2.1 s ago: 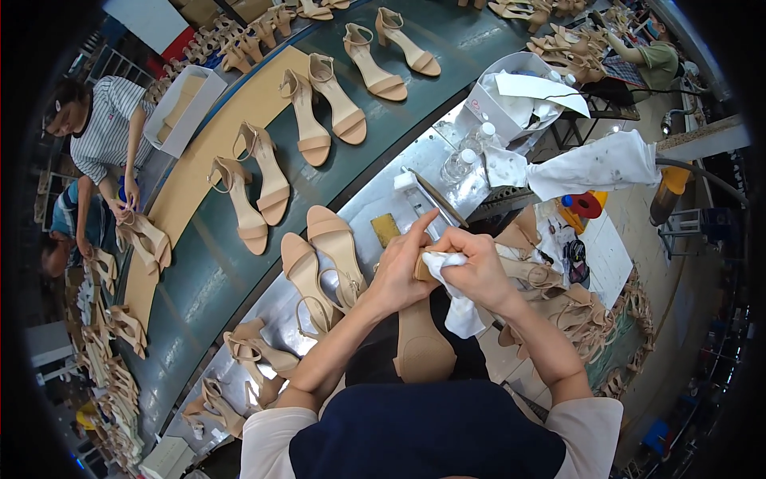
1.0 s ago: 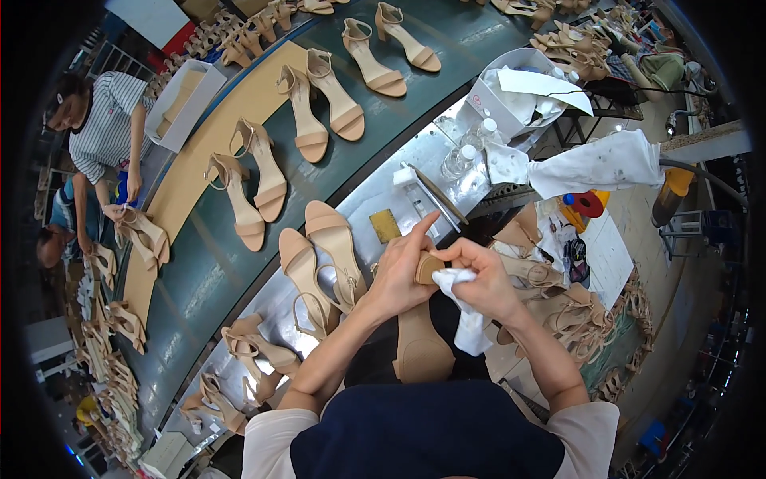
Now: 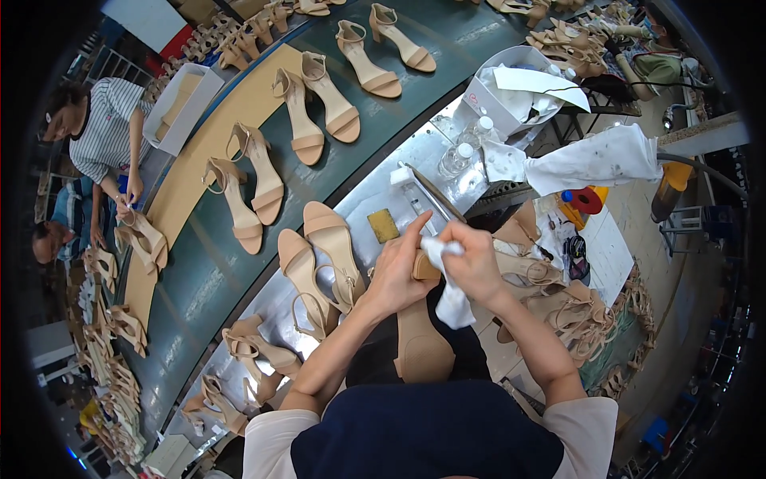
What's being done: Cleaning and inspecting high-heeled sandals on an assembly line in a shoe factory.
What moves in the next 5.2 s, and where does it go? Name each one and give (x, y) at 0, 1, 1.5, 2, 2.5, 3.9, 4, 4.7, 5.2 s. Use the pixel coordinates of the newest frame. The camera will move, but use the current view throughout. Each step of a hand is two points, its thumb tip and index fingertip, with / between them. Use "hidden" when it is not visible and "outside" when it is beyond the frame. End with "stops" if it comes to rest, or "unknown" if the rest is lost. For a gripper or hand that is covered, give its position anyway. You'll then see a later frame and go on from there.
beige block-heel sandal: (420, 323) (402, 317) (402, 322) (410, 324) (412, 329) (419, 314) (418, 313) (426, 298) (394, 271)
white wiping cloth: (450, 287) (453, 250) (461, 271) (449, 292) (467, 299) (472, 291) (466, 292) (464, 251) (444, 253)
small clear plastic bottle: (456, 159) (453, 181) (457, 173) stops
left hand: (432, 281)/(430, 213) (403, 262)/(407, 261) (424, 283)/(407, 227) (420, 274)/(405, 206) (428, 278)/(414, 209) (440, 270)/(416, 198) (437, 268)/(416, 197) (440, 257)/(416, 182) (414, 241)/(365, 179)
right hand: (441, 253)/(440, 246) (455, 227)/(446, 205) (427, 233)/(412, 216) (415, 261)/(403, 255) (426, 274)/(412, 263) (437, 266)/(427, 246) (434, 265)/(423, 245) (456, 247)/(432, 223) (409, 229)/(393, 213)

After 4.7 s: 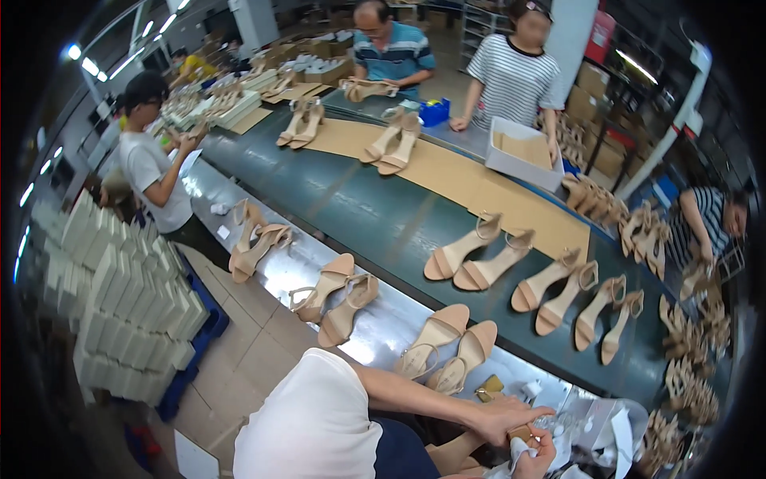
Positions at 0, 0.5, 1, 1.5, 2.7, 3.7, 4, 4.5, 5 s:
beige block-heel sandal: (464, 448) (482, 418) (455, 430) (446, 448) outside (426, 443) (429, 441) hidden hidden
white wiping cloth: (515, 459) (516, 449) (517, 437) outside outside (465, 462) (474, 457) hidden hidden
left hand: (501, 445)/(553, 408) (513, 425)/(551, 376) (493, 429)/(540, 398) (484, 441)/(541, 414) outside (448, 443)/(488, 413) (465, 444)/(509, 407) (508, 398)/(532, 365) (466, 372)/(471, 324)
right hand: (517, 452)/(526, 430) (524, 419)/(528, 402) (504, 433)/(512, 410) (497, 449)/(508, 432) outside (461, 438)/(464, 424) (483, 447)/(480, 426) (509, 404)/(506, 394) (470, 369)/(466, 359)

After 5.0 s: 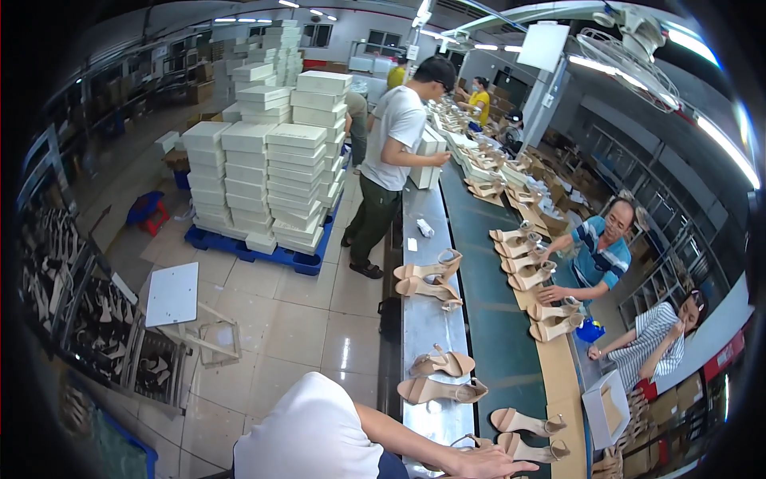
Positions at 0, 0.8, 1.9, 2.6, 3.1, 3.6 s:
beige block-heel sandal: hidden (466, 431) (354, 358) (411, 469) outside outside
white wiping cloth: hidden (478, 436) (384, 383) outside outside hidden
left hand: outside/(534, 471) (456, 440)/(503, 396) (391, 370)/(434, 340) (448, 474)/(501, 472) outside outside
right hand: outside (474, 431)/(477, 422) (385, 357)/(405, 342) outside outside outside

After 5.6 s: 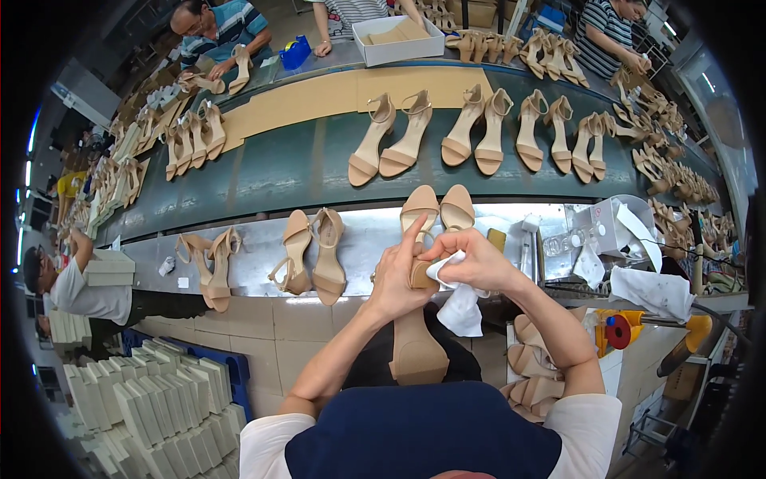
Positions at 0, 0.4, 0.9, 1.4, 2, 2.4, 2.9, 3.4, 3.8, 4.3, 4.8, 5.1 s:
beige block-heel sandal: (414, 332) (416, 329) (411, 319) (414, 308) (409, 310) (396, 318) (405, 324) (403, 323) (404, 319) (406, 321) (406, 327) (407, 330)
white wiping cloth: (457, 299) (457, 297) (456, 292) (457, 266) (442, 292) (432, 312) (443, 308) (452, 312) (442, 313) (443, 313) (458, 313) (454, 314)
left hand: (433, 283)/(426, 213) (435, 284)/(428, 211) (420, 273)/(416, 198) (414, 273)/(414, 192) (411, 276)/(412, 190) (411, 273)/(411, 201) (419, 283)/(426, 211) (416, 285)/(424, 217) (416, 279)/(425, 211) (424, 282)/(434, 212) (424, 290)/(438, 221) (422, 294)/(437, 228)
right hand: (436, 275)/(429, 268) (440, 268)/(431, 265) (445, 262)/(427, 250) (459, 239)/(453, 234) (433, 242)/(432, 246) (426, 267)/(416, 249) (421, 275)/(411, 257) (428, 277)/(415, 261) (422, 274)/(412, 254) (426, 278)/(417, 256) (432, 292)/(421, 268) (426, 292)/(418, 270)

